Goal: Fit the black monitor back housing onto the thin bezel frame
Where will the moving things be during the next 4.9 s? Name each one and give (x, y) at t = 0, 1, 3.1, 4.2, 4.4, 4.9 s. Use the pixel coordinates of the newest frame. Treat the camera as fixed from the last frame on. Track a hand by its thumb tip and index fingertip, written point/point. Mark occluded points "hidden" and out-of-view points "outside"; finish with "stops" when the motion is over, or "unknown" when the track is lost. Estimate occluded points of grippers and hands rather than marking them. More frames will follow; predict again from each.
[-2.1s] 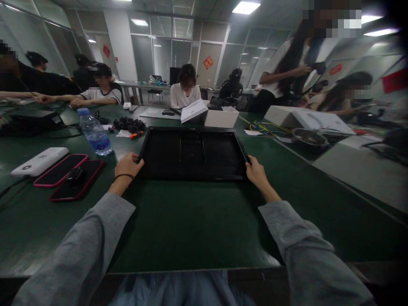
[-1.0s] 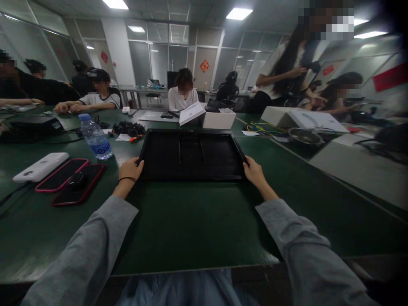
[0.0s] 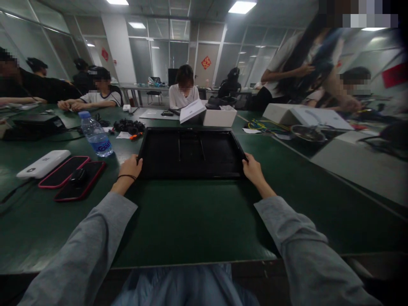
black monitor back housing: (192, 154) (190, 157) (290, 153) stops
thin black monitor bezel frame: (192, 153) (190, 156) (247, 133) (195, 137) (193, 143) (191, 155)
left hand: (141, 159)/(138, 157) (141, 160)/(136, 157) (146, 159)/(144, 154) (140, 153)/(137, 147) (140, 155)/(138, 152) (142, 161)/(139, 158)
right hand: (244, 161)/(243, 154) (238, 160)/(238, 152) (267, 151)/(286, 135) (248, 154)/(259, 143) (244, 157)/(249, 150) (238, 161)/(240, 158)

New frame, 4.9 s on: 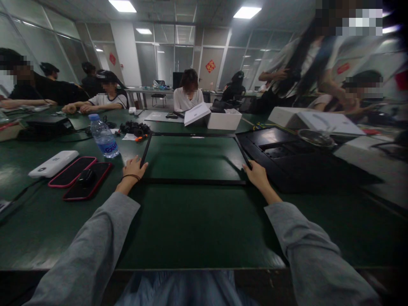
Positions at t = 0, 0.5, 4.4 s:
thin black monitor bezel frame: (196, 158) (196, 133) (198, 143)
left hand: (148, 163)/(145, 159) (137, 150)/(135, 149) (163, 165)/(156, 164)
right hand: (244, 165)/(245, 162) (250, 158)/(259, 146) unknown

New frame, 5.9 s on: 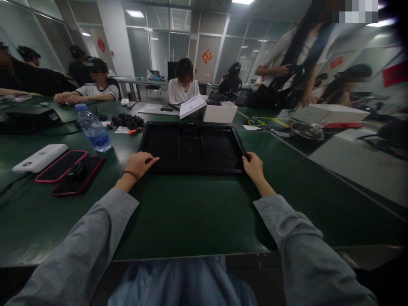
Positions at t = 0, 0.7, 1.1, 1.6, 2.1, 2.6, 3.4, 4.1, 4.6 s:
left hand: (157, 158)/(151, 162) (141, 155)/(138, 151) (141, 155)/(139, 152) (140, 155)/(138, 152) (140, 155)/(138, 153) (141, 154)/(139, 153) (161, 161)/(160, 149) (161, 161)/(159, 148) (161, 160)/(154, 143)
right hand: (242, 156)/(243, 152) (243, 157)/(243, 152) (242, 158)/(243, 151) (240, 156)/(242, 149) (242, 156)/(242, 149) (241, 157)/(242, 149) (223, 158)/(223, 150) (224, 158)/(222, 151) (225, 157)/(239, 140)

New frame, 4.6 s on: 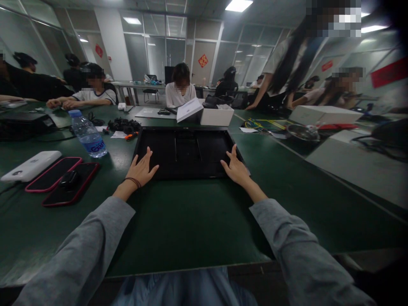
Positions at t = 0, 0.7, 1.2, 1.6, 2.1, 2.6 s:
left hand: (157, 165)/(151, 148) (157, 166)/(149, 147) (156, 165)/(153, 150) (157, 165)/(155, 150) (156, 165)/(153, 149) (156, 166)/(158, 157)
right hand: (222, 160)/(236, 144) (222, 162)/(219, 155) (222, 161)/(226, 147) (222, 162)/(223, 149) (222, 161)/(226, 147) (227, 160)/(226, 151)

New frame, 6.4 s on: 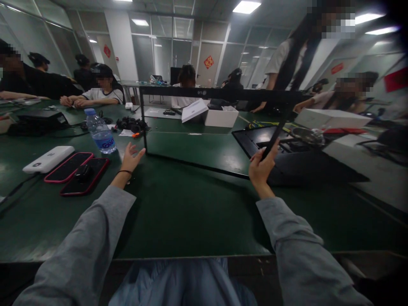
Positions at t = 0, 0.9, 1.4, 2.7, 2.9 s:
thin black monitor bezel frame: hidden (196, 136) (195, 133) (191, 155) (192, 155)
left hand: (144, 150)/(134, 142) (147, 149)/(147, 156) (147, 150)/(143, 151) (146, 161)/(143, 159) (150, 159)/(147, 154)

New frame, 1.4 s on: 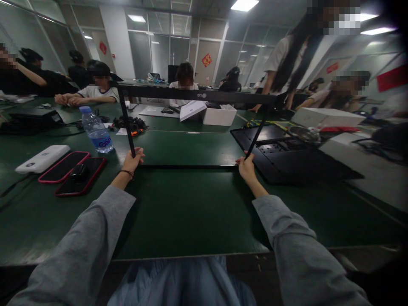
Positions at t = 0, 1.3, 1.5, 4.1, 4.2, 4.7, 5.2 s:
thin black monitor bezel frame: (194, 132) (190, 154) (190, 154) (201, 130) (198, 136) (202, 145) (198, 145)
left hand: (145, 149)/(140, 150) (144, 160)/(141, 158) (148, 158)/(145, 153) (157, 156)/(152, 154) (160, 158)/(154, 156) (166, 165)/(164, 162) (164, 170)/(156, 167)
right hand: (240, 157)/(243, 152) (239, 160)/(239, 154) (239, 161)/(240, 155) (258, 148)/(255, 149) (269, 145)/(258, 148) (251, 157)/(254, 147) (248, 159)/(250, 150)

